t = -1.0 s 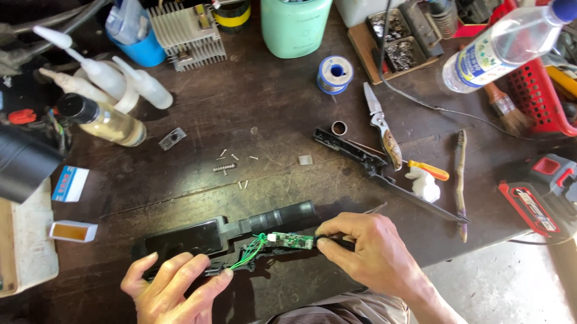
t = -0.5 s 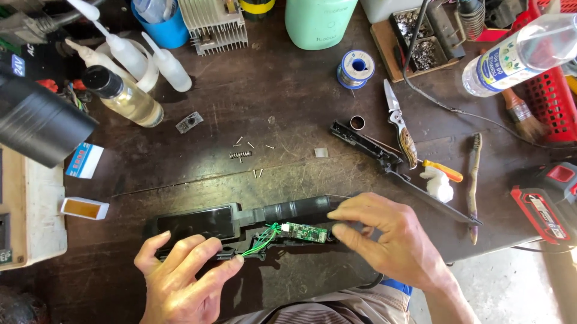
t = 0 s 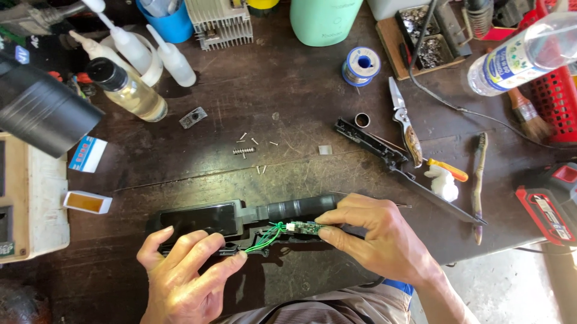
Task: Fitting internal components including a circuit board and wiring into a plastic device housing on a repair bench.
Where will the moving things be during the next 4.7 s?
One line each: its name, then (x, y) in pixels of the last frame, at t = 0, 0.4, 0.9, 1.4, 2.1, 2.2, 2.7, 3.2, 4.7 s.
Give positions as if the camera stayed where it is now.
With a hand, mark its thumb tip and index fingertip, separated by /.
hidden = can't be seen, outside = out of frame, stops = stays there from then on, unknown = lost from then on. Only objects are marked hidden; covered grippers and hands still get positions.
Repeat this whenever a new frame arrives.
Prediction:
green circuit board with wires: (305, 229) (306, 228) (309, 228) (311, 232) (311, 232) (311, 232) (314, 230) (315, 232) (301, 242)
right hand: (321, 231)/(317, 225) (324, 230)/(315, 223) (320, 248)/(311, 211) (327, 218)/(318, 197) (353, 261)/(359, 245) (350, 256)/(358, 245) (356, 238)/(355, 235) (355, 244)/(360, 232) (317, 246)/(306, 236)

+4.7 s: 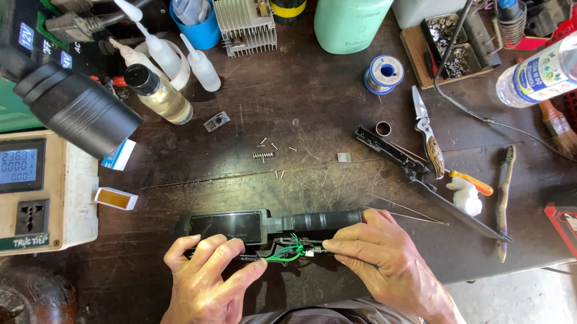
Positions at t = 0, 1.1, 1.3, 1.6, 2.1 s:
left hand: (238, 264)/(262, 268) (240, 252)/(263, 263) (247, 254)/(265, 262) (246, 249)/(265, 260) (250, 249)/(265, 258)
right hand: (335, 254)/(324, 243) (346, 263)/(330, 242) (342, 257)/(329, 244) (343, 244)/(335, 243) (347, 247)/(341, 249)

